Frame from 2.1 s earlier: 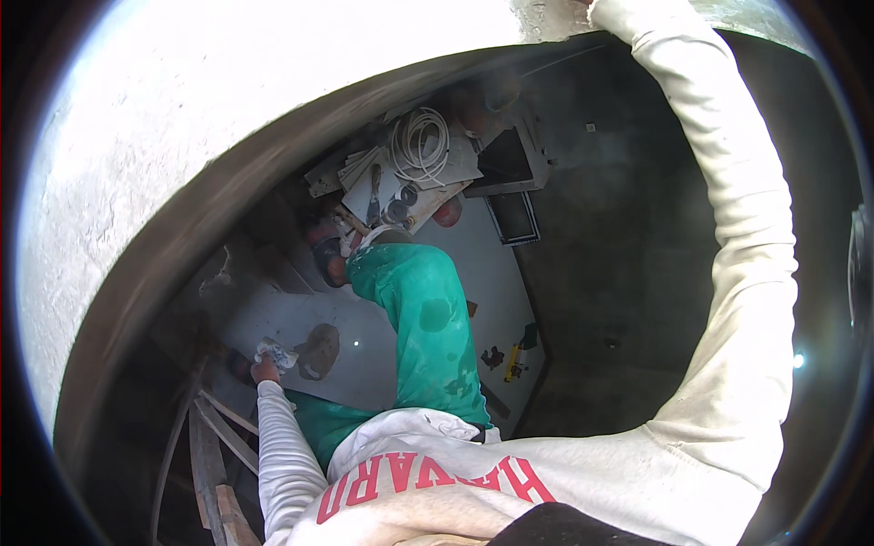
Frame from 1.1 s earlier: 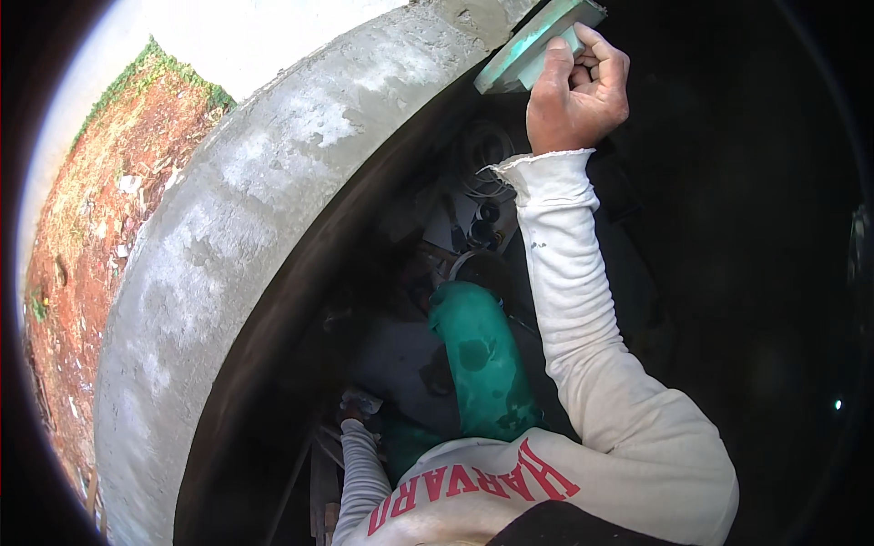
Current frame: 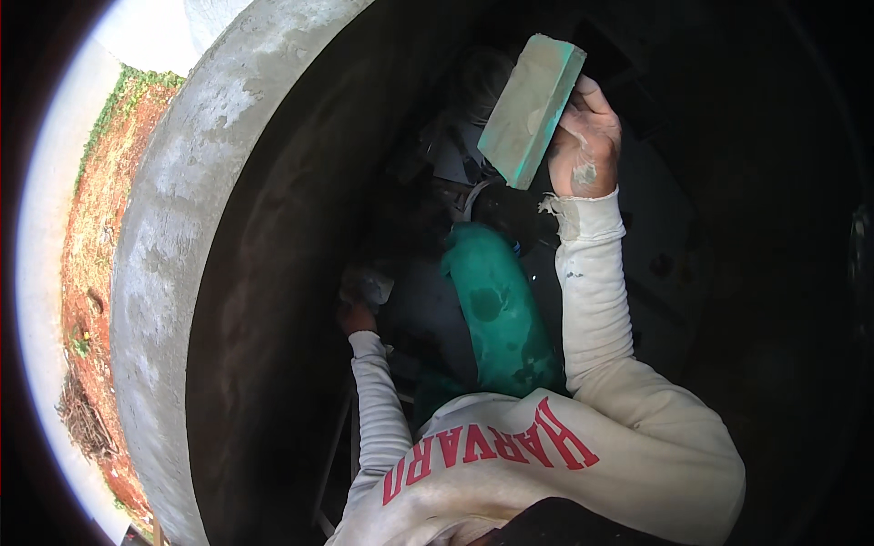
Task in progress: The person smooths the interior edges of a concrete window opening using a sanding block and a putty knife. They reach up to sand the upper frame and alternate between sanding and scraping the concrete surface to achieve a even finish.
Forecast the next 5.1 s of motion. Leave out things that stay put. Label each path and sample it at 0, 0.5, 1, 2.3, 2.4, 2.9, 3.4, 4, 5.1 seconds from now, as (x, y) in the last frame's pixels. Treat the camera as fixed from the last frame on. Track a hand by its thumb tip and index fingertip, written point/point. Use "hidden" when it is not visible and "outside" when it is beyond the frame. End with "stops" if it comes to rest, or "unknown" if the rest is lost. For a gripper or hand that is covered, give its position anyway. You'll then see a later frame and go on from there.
green rectangular sanding block (float): (531, 111) (506, 162) (546, 180) (606, 261) (602, 259) (585, 238) (618, 224) (632, 243) (583, 293)
flat metal putty knife: (366, 287) (444, 224) (505, 212) (557, 226) (555, 224) (569, 248) (571, 279) (567, 287) (531, 235)
left hand: (355, 277)/(356, 280) (419, 205)/(432, 203) (496, 185)/(500, 186) (566, 210)/(545, 227) (567, 211)/(546, 227) (574, 246)/(560, 245) (563, 261)/(562, 270) (560, 258)/(568, 263) (528, 212)/(525, 228)
right hand: (562, 100)/(562, 68) (523, 165)/(523, 135) (569, 185)/(559, 163) (613, 236)/(595, 221) (603, 238)/(592, 220) (579, 216)/(579, 209) (632, 221)/(623, 210) (647, 234)/(638, 214) (600, 271)/(584, 263)

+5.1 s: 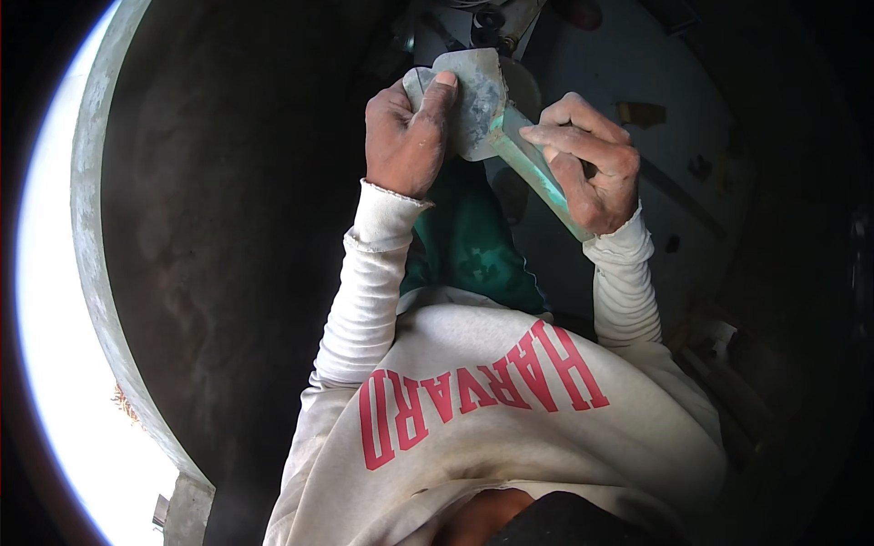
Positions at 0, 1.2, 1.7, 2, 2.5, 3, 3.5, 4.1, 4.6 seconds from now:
green rectangular sanding block (float): (539, 171) (544, 160) (558, 171) (575, 148) (564, 155) (574, 181) (570, 182) (566, 193) (582, 187)
flat metal putty knife: (464, 102) (402, 140) (404, 138) (413, 138) (491, 160) (459, 114) (457, 149) (476, 170) (494, 180)
left hand: (450, 74)/(458, 96) (370, 115)/(386, 116) (375, 113)/(390, 114) (381, 113)/(396, 114) (474, 126)/(486, 133) (434, 82)/(449, 92) (446, 119)/(452, 124) (483, 146)/(474, 150) (496, 155)/(488, 159)
right hand: (564, 143)/(533, 130) (557, 146)/(550, 139) (574, 164)/(564, 149) (607, 147)/(567, 110) (597, 130)/(573, 105) (590, 158)/(554, 137) (598, 151)/(577, 138) (575, 166)/(553, 173) (580, 157)/(561, 161)

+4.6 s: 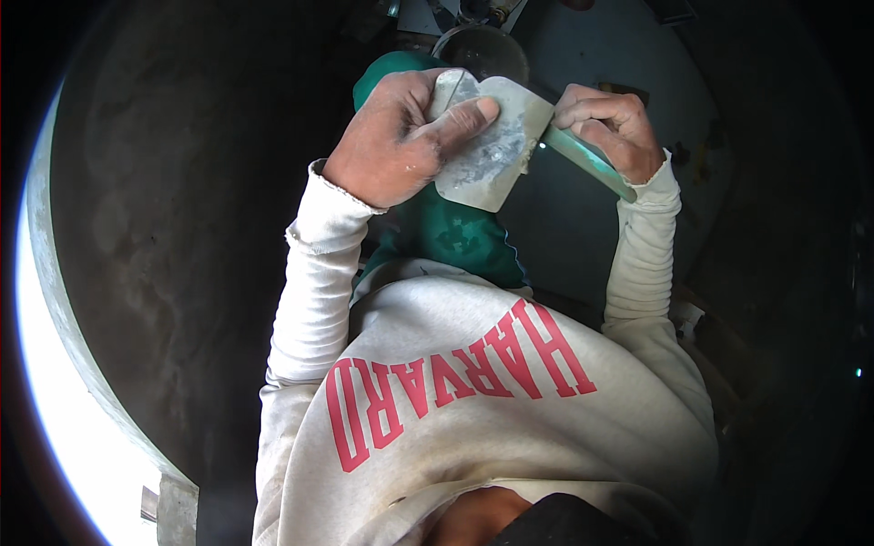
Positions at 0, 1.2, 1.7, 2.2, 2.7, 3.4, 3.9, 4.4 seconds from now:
green rectangular sanding block (float): (584, 158) (549, 213) (573, 171) (458, 175) (589, 56) (548, 108) outside hidden
flat metal putty knife: (489, 141) (466, 149) (418, 136) (362, 111) (376, 112) (324, 118) (330, 111) (330, 126)
left hand: (497, 111)/(483, 115) (461, 147)/(479, 137) (389, 110)/(408, 106) (334, 82)/(351, 83) (333, 71)/(358, 81) (285, 94)/(301, 92) (300, 98)/(310, 93) (298, 118)/(305, 112)
right hand: (586, 125)/(564, 126) (573, 178)/(520, 157) (616, 143)/(561, 119) (503, 161)/(460, 156) (614, 52)/(611, 27) (564, 93)/(556, 88) (581, 6)/outside unknown

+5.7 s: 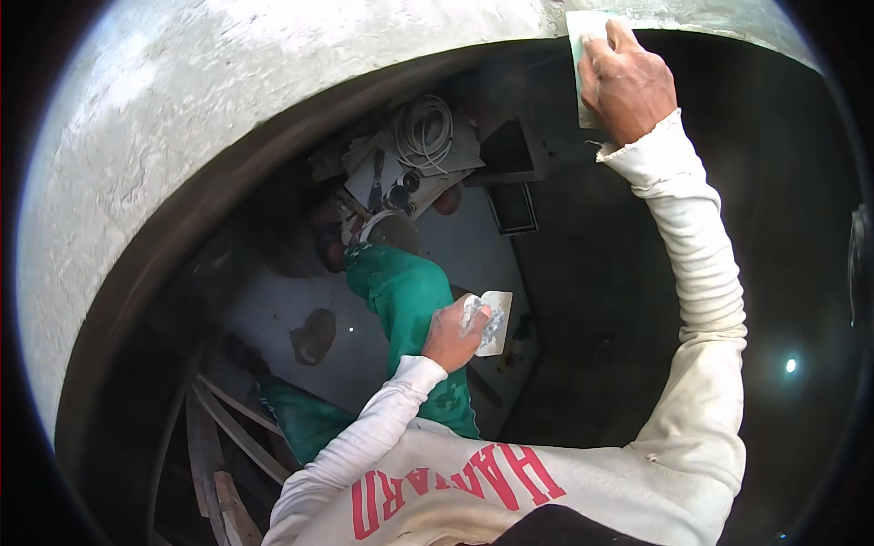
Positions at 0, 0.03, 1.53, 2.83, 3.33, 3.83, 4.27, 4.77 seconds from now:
green rectangular sanding block (float): (593, 68) (598, 70) (637, 40) (605, 78) (638, 67) (631, 56) (602, 93) (583, 55)
flat metal putty knife: (489, 322) (491, 322) (505, 331) (499, 332) stops
left hand: (490, 301)/(480, 306) (491, 304)/(481, 308) (505, 314)/(495, 318) (498, 317)/(486, 319) stops
right hand: (589, 45)/(589, 31) (591, 52)/(592, 38) outside (609, 75)/(613, 71) (650, 45)/(657, 63) (644, 3)/(643, 10) (616, 81)/(621, 87) (607, 36)/(608, 42)

